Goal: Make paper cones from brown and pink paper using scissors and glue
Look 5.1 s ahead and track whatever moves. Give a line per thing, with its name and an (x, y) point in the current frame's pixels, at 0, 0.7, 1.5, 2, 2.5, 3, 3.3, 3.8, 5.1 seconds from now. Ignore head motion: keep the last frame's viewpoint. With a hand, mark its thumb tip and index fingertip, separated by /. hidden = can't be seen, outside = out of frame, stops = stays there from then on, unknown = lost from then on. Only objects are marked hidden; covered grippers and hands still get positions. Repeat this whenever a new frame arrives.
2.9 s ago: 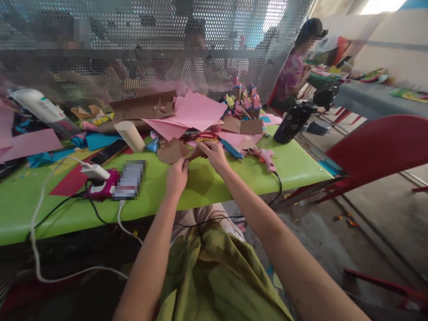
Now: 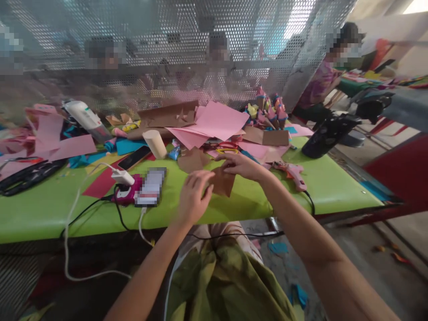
folded brown paper piece: (221, 182) (217, 183) (218, 182) (218, 183) (222, 172) (219, 187) stops
wooden pencil: hidden (224, 157) (224, 157) (224, 157) (224, 157) (224, 157) (224, 157) (224, 157) (236, 159)
left hand: (210, 185)/(215, 174) (216, 204)/(219, 190) (205, 191)/(215, 177) (209, 173)/(209, 167) (202, 183)/(211, 181) (220, 210)/(224, 195) (220, 208)/(223, 195) (213, 209)/(219, 192) (215, 205)/(218, 192)
right hand: (225, 172)/(213, 163) (237, 188)/(228, 187) (224, 196)/(219, 190) (226, 180)/(228, 180) (235, 172)/(228, 178) (237, 186)/(232, 189) (237, 179)/(235, 182) (230, 188)/(225, 186) (236, 163)/(232, 163)

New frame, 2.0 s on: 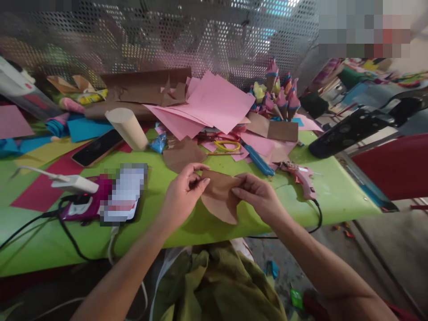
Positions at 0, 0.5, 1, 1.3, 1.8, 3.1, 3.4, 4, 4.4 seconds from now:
folded brown paper piece: (220, 194) (226, 178) (217, 193) stops
wooden pencil: (223, 154) (223, 154) (223, 154) (223, 154) (223, 154) (238, 157) (260, 161) (245, 172) (240, 172)
left hand: (209, 181)/(209, 172) (197, 193)/(210, 190) (220, 223)/(223, 202) (220, 221)/(222, 202) (210, 221)/(217, 200) (213, 218)/(216, 199) (215, 217)/(217, 200) (209, 204)/(217, 193) (211, 205)/(218, 195)
right hand: (231, 191)/(231, 188) (243, 181)/(234, 189) (242, 195)/(234, 198) (243, 187)/(239, 190) (232, 195)/(225, 191) (238, 162)/(232, 160) (255, 161)/(255, 162) (241, 167)/(235, 159) (249, 173)/(240, 167)

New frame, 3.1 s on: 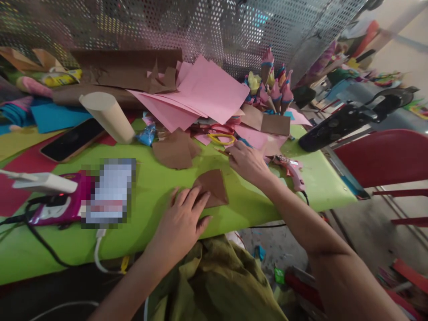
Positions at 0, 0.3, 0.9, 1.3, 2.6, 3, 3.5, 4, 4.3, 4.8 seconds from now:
wooden pencil: (232, 151) (256, 156) (240, 166) (236, 167) (235, 161) (239, 159) (239, 180) (238, 182) (241, 182) (240, 159)
left hand: (208, 214)/(211, 194) (210, 213)/(211, 195) (204, 200)/(212, 188) (205, 200)/(212, 190) (206, 202)/(213, 188) (205, 201)/(214, 187) (206, 185)/(210, 177) (210, 186)/(212, 189) (214, 188)/(216, 188) (208, 201)/(210, 185)
right hand: (233, 156)/(226, 154) (251, 156)/(250, 156) (237, 161)/(230, 153) (246, 167)/(236, 162) (219, 166)/(224, 166) (223, 161)/(225, 161) (224, 179)/(217, 186) (265, 167)/(241, 181) (266, 189)/(230, 188) (226, 161)/(224, 158)

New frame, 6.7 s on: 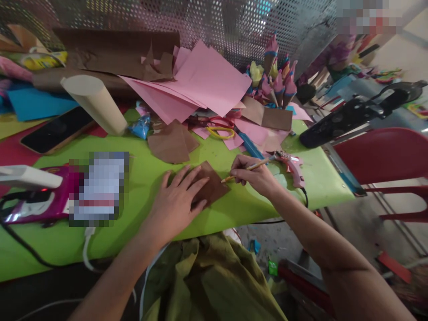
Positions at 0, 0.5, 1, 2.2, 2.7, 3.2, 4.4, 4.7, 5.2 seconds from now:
wooden pencil: (248, 169) (254, 175) (232, 157) (253, 182) (235, 159) (229, 160) (231, 162) (227, 161) (238, 174)
left hand: (204, 197)/(207, 179) (203, 197)/(209, 180) (205, 199)/(207, 182) (203, 198)/(207, 180) (204, 199)/(202, 187) (206, 199)/(202, 187) (203, 202)/(203, 186) (202, 204)/(203, 186) (201, 204)/(199, 188)
right hand: (231, 173)/(235, 175) (236, 179)/(240, 182) (213, 157)/(219, 160) (234, 186)/(241, 189) (217, 159)/(223, 162) (212, 160)/(217, 163) (213, 162)/(218, 165) (210, 162)/(214, 164) (219, 178)/(224, 181)

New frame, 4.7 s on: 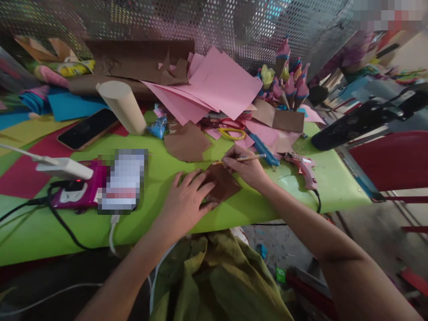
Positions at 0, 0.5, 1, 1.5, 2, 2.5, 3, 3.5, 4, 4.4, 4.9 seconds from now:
wooden pencil: (239, 160) (250, 172) (262, 186) (238, 160) (242, 169) (258, 188) (235, 165) (242, 175) (256, 187) (235, 171) (235, 172)
left hand: (214, 200)/(215, 184) (213, 200)/(211, 186) (211, 199)/(210, 186) (214, 201)/(209, 186) (213, 199)/(208, 187) (209, 200)/(209, 187) (211, 202)/(208, 188) (209, 201)/(210, 186) (209, 201)/(210, 187) (208, 206)/(208, 192) (206, 207)/(206, 193)
right hand: (223, 160)/(227, 162) (232, 175)/(236, 178) (240, 189)/(247, 193) (221, 161)/(226, 163) (224, 169)/(229, 174) (237, 191)/(242, 193) (217, 164)/(222, 167) (223, 177)/(228, 180) (233, 189)/(238, 191) (215, 168)/(222, 172) (217, 170)/(221, 173)

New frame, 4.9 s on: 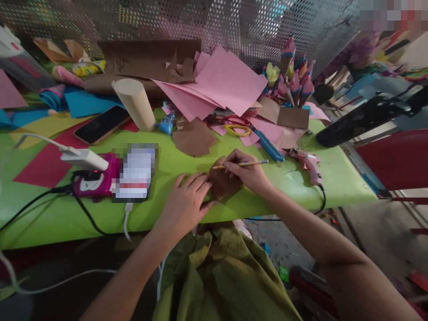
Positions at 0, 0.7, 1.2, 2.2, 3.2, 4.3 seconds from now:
wooden pencil: (241, 165) (251, 183) (245, 169) (239, 165) (251, 191) (240, 168)
left hand: (213, 199)/(212, 186) (210, 199)/(214, 185) (213, 198)/(214, 184) (212, 199)/(211, 189) (205, 194)/(212, 188) (210, 195)/(216, 186)
right hand: (223, 163)/(227, 167) (232, 186)/(237, 190) (228, 169)/(233, 173) (222, 167)/(226, 168) (230, 194)/(235, 198) (225, 168)/(228, 170)

